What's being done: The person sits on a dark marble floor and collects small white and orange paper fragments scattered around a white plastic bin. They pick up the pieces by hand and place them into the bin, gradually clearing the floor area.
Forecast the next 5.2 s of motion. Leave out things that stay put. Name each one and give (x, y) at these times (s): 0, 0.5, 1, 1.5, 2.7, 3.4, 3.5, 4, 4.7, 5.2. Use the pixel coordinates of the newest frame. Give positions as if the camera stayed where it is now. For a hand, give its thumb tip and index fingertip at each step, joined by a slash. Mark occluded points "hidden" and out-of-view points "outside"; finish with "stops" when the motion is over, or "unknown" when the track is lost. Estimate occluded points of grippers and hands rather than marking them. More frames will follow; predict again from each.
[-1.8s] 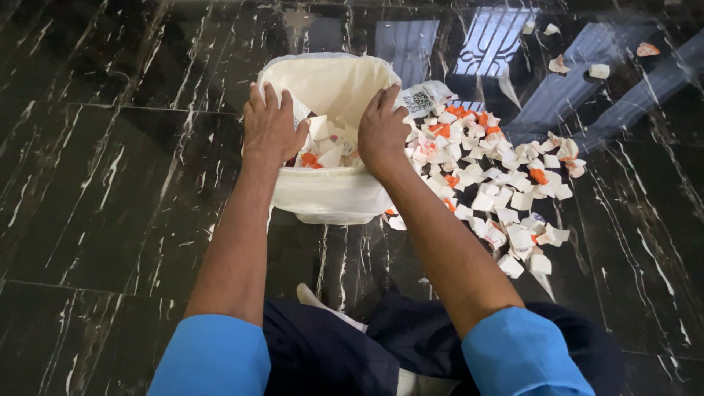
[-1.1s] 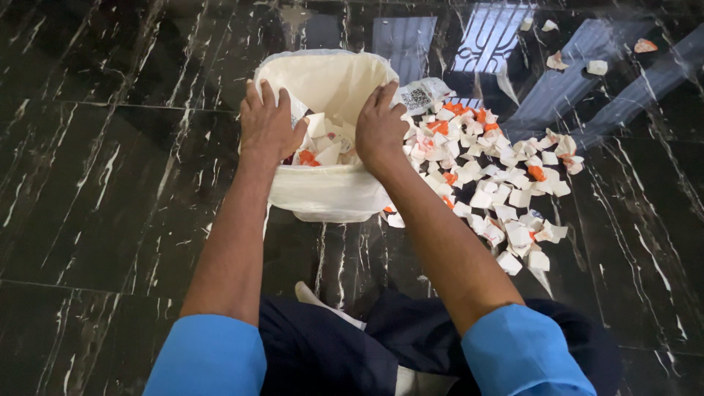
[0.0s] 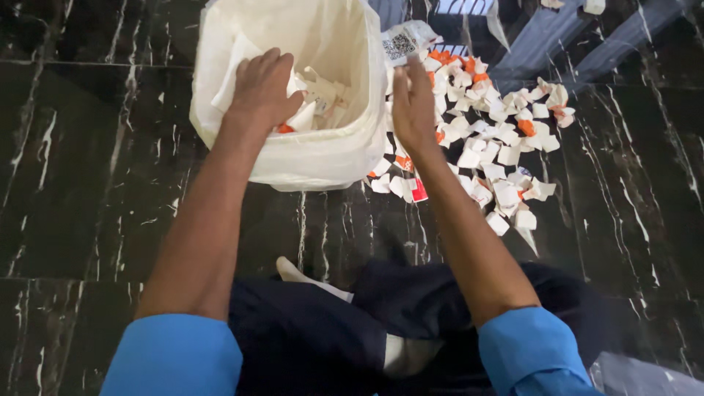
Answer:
red and white paper scrap: (418, 190) (418, 190) (418, 190) (418, 190) (418, 190) (425, 174) (426, 172) (431, 160) (366, 55) hidden
left hand: (302, 97)/(288, 70) (305, 101)/(288, 69) (303, 92)/(292, 59) (329, 68)/(334, 52) (317, 33)/(312, 9) (393, 191)/(394, 185) (394, 189)/(395, 182) (415, 169)/(410, 165) (345, 63)/(345, 65) (311, 78)/(306, 73)
right hand: (399, 74)/(412, 58) (373, 179)/(379, 158) (384, 174)/(381, 167) (442, 117)/(442, 126) (402, 152)/(405, 141) (391, 188)/(406, 172) (399, 179)/(407, 175) (439, 156)/(430, 160) (367, 58)/(365, 53) (406, 99)/(404, 97)

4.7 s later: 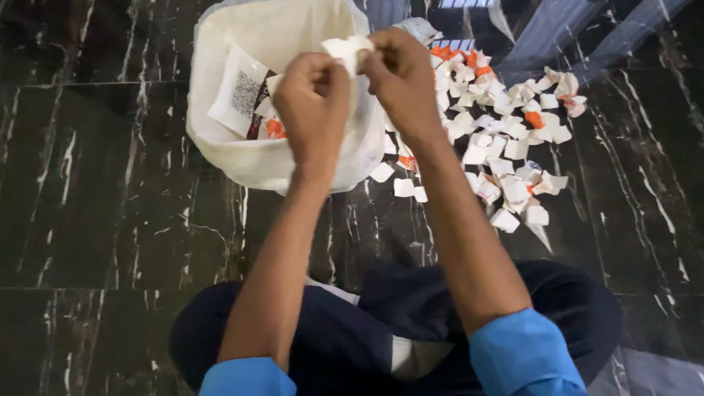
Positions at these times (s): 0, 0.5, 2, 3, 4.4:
white plastic bin with liner: (284, 93) (284, 93) (284, 93) (284, 93) (311, 128)
white paper scrap: (382, 173) (382, 173) (387, 194) (428, 60) hidden
left hand: (340, 62)/(340, 64) (309, 80)/(304, 76) (387, 203)/(385, 197) (400, 90)/(392, 67) (230, 107)/(206, 56)
right hand: (362, 56)/(361, 52) (408, 95)/(407, 93) (388, 200)/(397, 175) (427, 63)/(434, 60) (367, 119)/(373, 92)

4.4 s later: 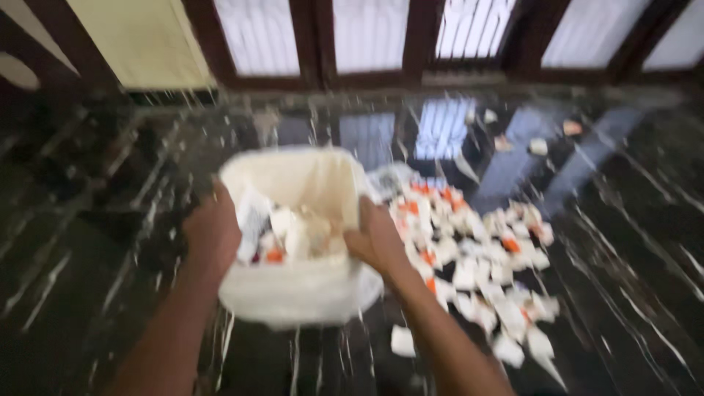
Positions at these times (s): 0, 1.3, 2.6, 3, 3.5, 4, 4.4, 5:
white plastic bin with liner: (297, 233) (286, 198) stops
white paper scrap: (403, 341) (403, 341) (386, 291) (394, 260) (407, 208) (314, 168) hidden hidden
left hand: (226, 217)/(210, 177) (213, 163)/(203, 142) (249, 134)/(255, 129) (251, 134)/(256, 132) (250, 133)/(256, 128) (251, 136)/(255, 132) (253, 134)/(257, 131) (256, 141)/(261, 130)
right hand: (347, 227)/(352, 205) (362, 214)/(370, 170) (384, 298)/(387, 283) (382, 305)/(389, 292) (418, 208)/(415, 208) (328, 164)/(330, 153) (406, 200)/(410, 207) (396, 285)/(409, 273)

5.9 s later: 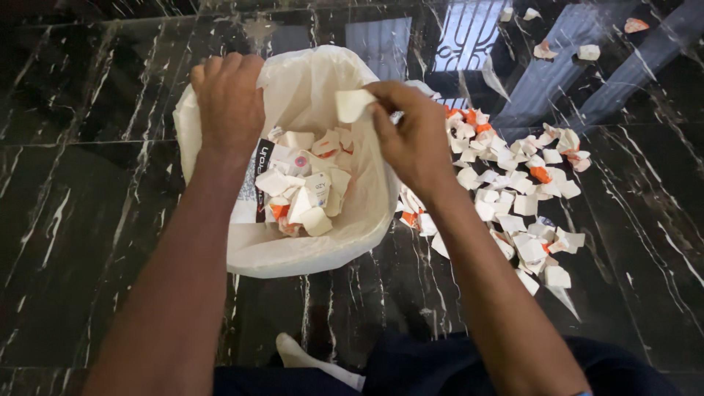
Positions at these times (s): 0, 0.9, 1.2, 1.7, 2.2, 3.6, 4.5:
white paper scrap: (427, 224) (427, 224) (427, 224) (423, 209) (366, 120) hidden hidden
right hand: (372, 105)/(365, 85) (381, 230)/(381, 208) (382, 229)/(380, 210) (414, 208)/(434, 200) (384, 137)/(394, 95) (451, 180)/(447, 178) (412, 178)/(409, 165)

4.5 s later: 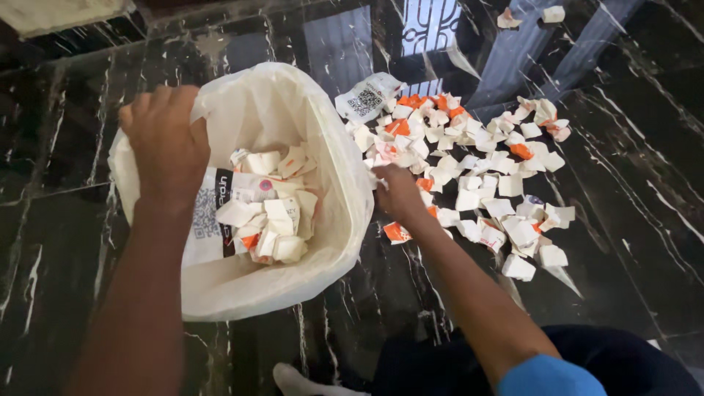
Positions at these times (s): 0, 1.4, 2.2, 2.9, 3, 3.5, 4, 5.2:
white printed paper scrap: hidden (391, 230) (393, 224) (395, 222) (396, 223) (407, 224) (405, 226) hidden
right hand: (380, 181)/(376, 168) (390, 240)/(391, 234) (399, 228)/(398, 222) (405, 225)/(403, 218) (407, 224)/(406, 217) (414, 217)/(411, 221) (410, 221)/(409, 223) (392, 220)/(397, 208)

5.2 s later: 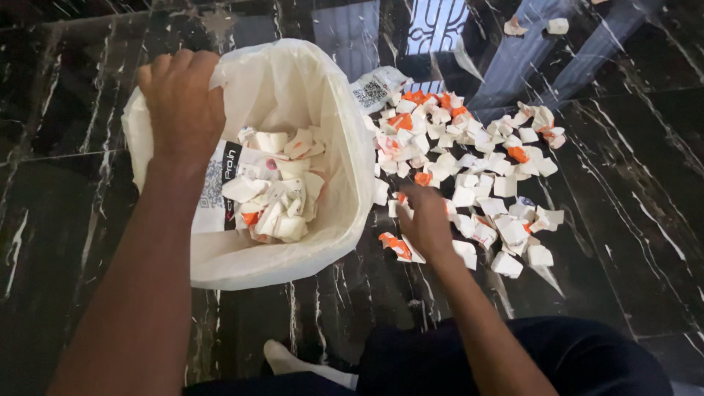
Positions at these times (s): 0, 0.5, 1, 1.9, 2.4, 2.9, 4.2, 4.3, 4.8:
white plastic bin with liner: (253, 165) (250, 168) (251, 167) (265, 170) (247, 179) (242, 150) stops
white paper scrap: hidden (398, 226) (421, 200) hidden hidden hidden hidden hidden hidden
orange and white paper scrap: (441, 203) (441, 203) (441, 203) (441, 203) (441, 203) (441, 203) (440, 204) (414, 174) (282, 160)
left hand: (214, 88)/(214, 72) (207, 90)/(208, 72) (206, 89)/(207, 68) (218, 88)/(215, 63) (221, 99)/(220, 84) (186, 81)/(189, 62) (228, 78)/(209, 66) stops
right hand: (397, 203)/(403, 191) (396, 247)/(397, 233) (412, 210)/(414, 203) (410, 290)/(392, 255) (486, 342)/(475, 322) (408, 322)/(395, 320) (401, 205)/(407, 210) (405, 185)/(415, 192) (412, 175)/(415, 169)

